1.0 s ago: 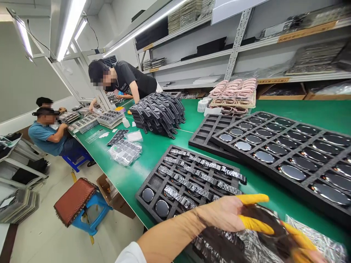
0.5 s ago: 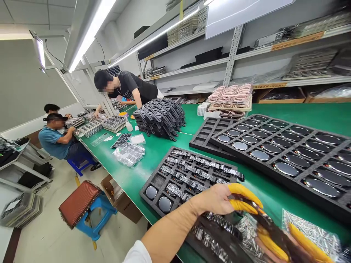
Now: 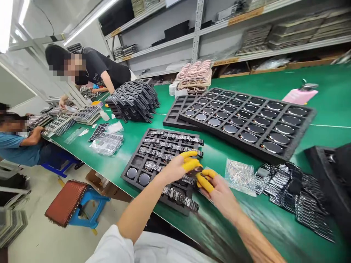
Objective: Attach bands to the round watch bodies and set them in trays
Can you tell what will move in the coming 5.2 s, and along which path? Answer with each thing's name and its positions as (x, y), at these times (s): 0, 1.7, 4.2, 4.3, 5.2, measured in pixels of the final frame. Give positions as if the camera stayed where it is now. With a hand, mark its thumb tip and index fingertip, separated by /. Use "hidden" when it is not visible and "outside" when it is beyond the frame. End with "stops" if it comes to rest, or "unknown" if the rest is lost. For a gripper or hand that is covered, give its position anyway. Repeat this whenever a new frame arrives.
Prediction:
round watch with black metal band: (195, 171) (144, 161) (140, 161) stops
black metal link band: hidden hidden (183, 192) (184, 191) (191, 195)
left hand: (200, 163)/(199, 154) (141, 162)/(143, 156) (189, 189)/(188, 189) (191, 189)/(189, 189) (188, 188)/(191, 189)

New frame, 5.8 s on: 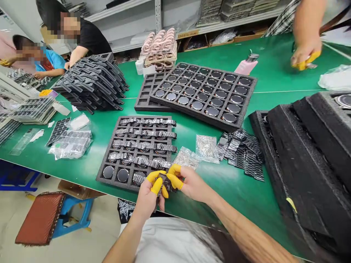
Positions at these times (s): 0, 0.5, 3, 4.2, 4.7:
round black watch body: (123, 175) (123, 175) (183, 154) (181, 150) (166, 133)
black metal link band: (166, 183) (164, 184) (181, 171) (191, 167) (181, 146)
left hand: (163, 178)/(165, 174) (163, 179)/(168, 174) (180, 154)/(194, 148) (187, 149)/(195, 145) (175, 135)/(168, 132)
right hand: (165, 179)/(173, 183) (165, 179)/(168, 183) (183, 153)/(187, 167) (189, 146)/(187, 154) (183, 155)/(181, 156)

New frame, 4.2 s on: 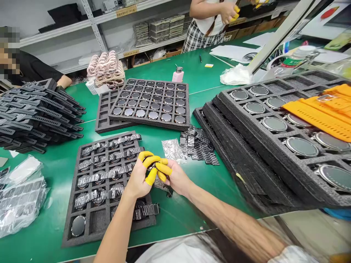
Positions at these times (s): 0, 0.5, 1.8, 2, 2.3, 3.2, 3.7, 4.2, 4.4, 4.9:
round black watch body: (150, 169) (131, 158) (133, 158) (136, 159) (148, 163) (148, 170) (146, 164) (150, 165) stops
black metal link band: (163, 186) (148, 166) (141, 171) (143, 171) (152, 178) (154, 176) (150, 178) (155, 179) (155, 179) (158, 181)
left hand: (155, 167)/(160, 159) (138, 158)/(131, 157) (141, 154)/(139, 151) (145, 156)/(142, 151) (149, 165)/(150, 152) (157, 171)/(160, 159) (147, 164)/(152, 153) (143, 169)/(158, 156) (143, 169)/(157, 155) (151, 168)/(159, 156)
right hand: (155, 165)/(157, 171) (152, 176)/(153, 175) (164, 161)/(163, 161) (165, 158)/(165, 160) (158, 160)/(161, 162) (159, 167)/(163, 162) (160, 165)/(157, 170) (152, 170)/(156, 175) (153, 168)/(156, 174) (156, 162)/(157, 169)

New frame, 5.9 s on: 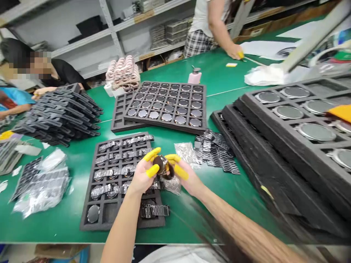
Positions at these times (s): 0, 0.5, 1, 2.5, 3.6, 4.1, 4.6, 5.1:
round black watch body: (160, 164) (162, 173) (143, 213) (110, 214) stops
black metal link band: (168, 173) (173, 175) (148, 215) (112, 214) stops
black metal link band: hidden hidden hidden (210, 139) hidden hidden hidden (153, 220)
left hand: (158, 164)/(160, 150) (160, 181)/(159, 172) (130, 216)/(123, 197) unknown
right hand: (167, 168)/(163, 162) (173, 168)/(172, 180) (153, 217)/(150, 207) (211, 138)/(216, 135) (173, 166)/(172, 167) (175, 167)/(172, 167) (175, 162)/(175, 162) (158, 206)/(153, 206)

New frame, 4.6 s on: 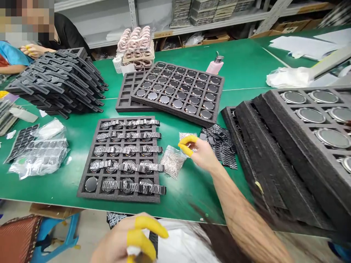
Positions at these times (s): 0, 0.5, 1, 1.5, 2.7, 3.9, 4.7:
round black watch body: (91, 184) (91, 184) (91, 184) (91, 184) (91, 184) (160, 153) (161, 155)
black metal link band: hidden (152, 195) (152, 193) (151, 194) (167, 203) (170, 181) (173, 176)
right hand: (178, 148)/(179, 148) (159, 184)/(155, 182) (161, 185)/(155, 183) (157, 183)/(153, 182) (185, 180)/(181, 183) (166, 158)/(162, 162) (167, 155)/(165, 162)

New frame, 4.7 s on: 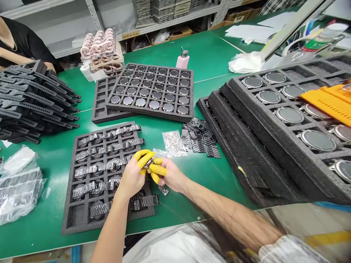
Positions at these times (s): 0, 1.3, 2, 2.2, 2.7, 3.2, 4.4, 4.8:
round black watch body: (147, 164) (111, 157) (124, 157) (120, 157) (121, 157) (126, 158) (146, 171) (143, 163)
black metal link band: (161, 186) (142, 161) (133, 169) (130, 169) (132, 168) (136, 169) (154, 172) (148, 174)
left hand: (142, 166)/(155, 153) (124, 154)/(116, 155) (136, 153)/(132, 150) (130, 153)/(127, 155) (133, 155)/(130, 156) (137, 157)/(131, 160) (157, 173)/(158, 160) (144, 162)/(149, 151)
right hand: (150, 167)/(151, 172) (147, 175)/(149, 175) (158, 164)/(156, 160) (162, 162)/(159, 161) (165, 157)/(164, 160) (163, 159)/(162, 161) (158, 166)/(157, 157) (155, 162)/(153, 168)

